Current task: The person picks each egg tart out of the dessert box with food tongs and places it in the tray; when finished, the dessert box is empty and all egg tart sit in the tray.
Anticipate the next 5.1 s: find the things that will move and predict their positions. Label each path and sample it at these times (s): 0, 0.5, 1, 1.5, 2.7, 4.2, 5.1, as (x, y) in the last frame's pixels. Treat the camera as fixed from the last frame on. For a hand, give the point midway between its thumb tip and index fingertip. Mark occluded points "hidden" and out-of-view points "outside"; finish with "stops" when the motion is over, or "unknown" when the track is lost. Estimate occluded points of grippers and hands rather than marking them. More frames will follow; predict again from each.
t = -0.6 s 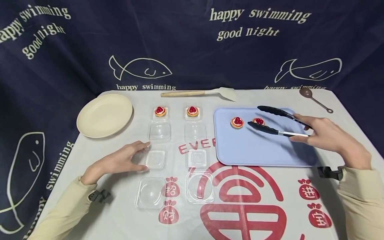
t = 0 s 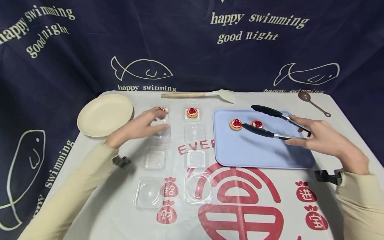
black and steel food tongs: (280, 127) (256, 124) (224, 108) (215, 107) (243, 118) (268, 140) (223, 116)
egg tart with red berries: (192, 113) (192, 113) (192, 113) (192, 113) (218, 118) (238, 143) (238, 143)
left hand: (171, 121) (189, 109) (189, 117) (189, 118) (189, 114) (190, 104) (157, 110)
right hand: (292, 129) (265, 125) (233, 109) (221, 107) (252, 119) (279, 143) (234, 117)

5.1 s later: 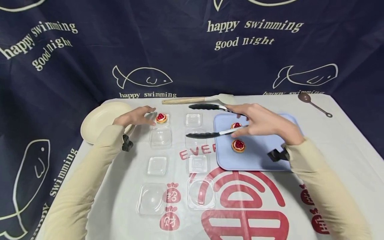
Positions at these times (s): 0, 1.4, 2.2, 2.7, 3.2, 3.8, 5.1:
black and steel food tongs: (222, 120) (178, 109) (186, 109) (243, 126) (292, 145) (294, 150) hidden
egg tart with red berries: (161, 118) (161, 118) (167, 114) (216, 126) (261, 142) (265, 144) (264, 145)
right hand: (232, 120) (183, 109) (194, 111) (252, 127) (304, 149) (307, 156) unknown

